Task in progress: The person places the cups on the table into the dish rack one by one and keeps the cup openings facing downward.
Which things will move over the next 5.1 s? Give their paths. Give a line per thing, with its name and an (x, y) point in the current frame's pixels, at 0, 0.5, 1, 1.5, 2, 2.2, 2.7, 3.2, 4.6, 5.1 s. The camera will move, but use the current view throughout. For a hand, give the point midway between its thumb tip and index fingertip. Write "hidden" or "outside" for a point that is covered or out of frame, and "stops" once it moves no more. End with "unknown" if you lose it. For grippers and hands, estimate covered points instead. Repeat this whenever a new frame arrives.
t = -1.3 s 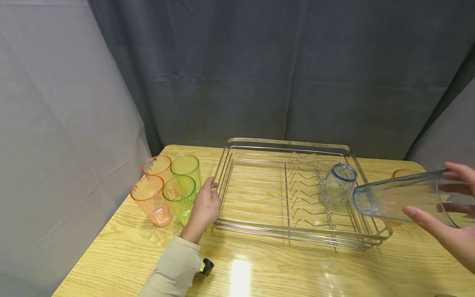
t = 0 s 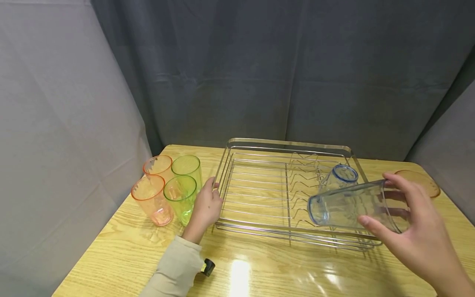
tall clear blue cup: (353, 206) (355, 208) (355, 210) (340, 208) (326, 213) (322, 214) (310, 216) (296, 217) (246, 206) (244, 207)
left hand: (224, 181) (224, 181) (226, 177) (254, 188) (286, 215) (291, 218) (283, 213) (277, 201) (232, 192) (231, 194)
right hand: (373, 197) (376, 197) (377, 200) (360, 198) (351, 200) (347, 202) (333, 205) (318, 212) (364, 188) (369, 190)

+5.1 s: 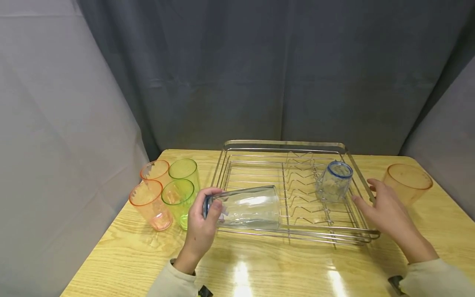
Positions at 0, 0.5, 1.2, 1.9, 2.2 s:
tall clear blue cup: (242, 207) (240, 208) (239, 204) (232, 165) (240, 152)
left hand: (229, 195) (228, 195) (226, 191) (224, 151) (235, 133)

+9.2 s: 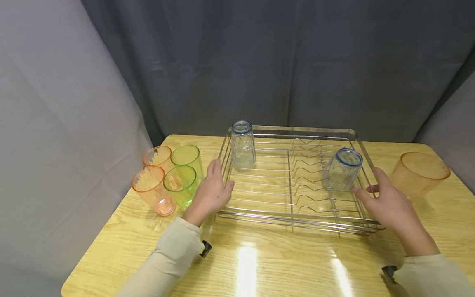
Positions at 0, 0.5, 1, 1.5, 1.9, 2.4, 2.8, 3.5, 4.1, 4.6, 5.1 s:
tall translucent orange cup: (417, 175) (417, 175) (417, 175) (417, 175) (417, 175) (417, 175) (417, 175) (417, 175) (417, 175) (417, 175) (402, 179)
right hand: (368, 174) (367, 175) (368, 175) (369, 175) (375, 176) (394, 167) (416, 158) (425, 156) (424, 154) (409, 158) (404, 158)

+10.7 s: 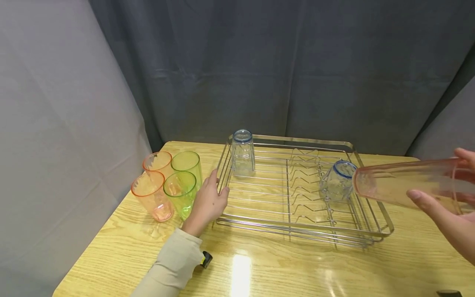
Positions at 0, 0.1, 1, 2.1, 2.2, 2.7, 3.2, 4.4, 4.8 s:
tall translucent orange cup: hidden hidden (365, 192) (348, 191) (344, 189) (328, 197) (321, 202) (307, 203) (280, 186)

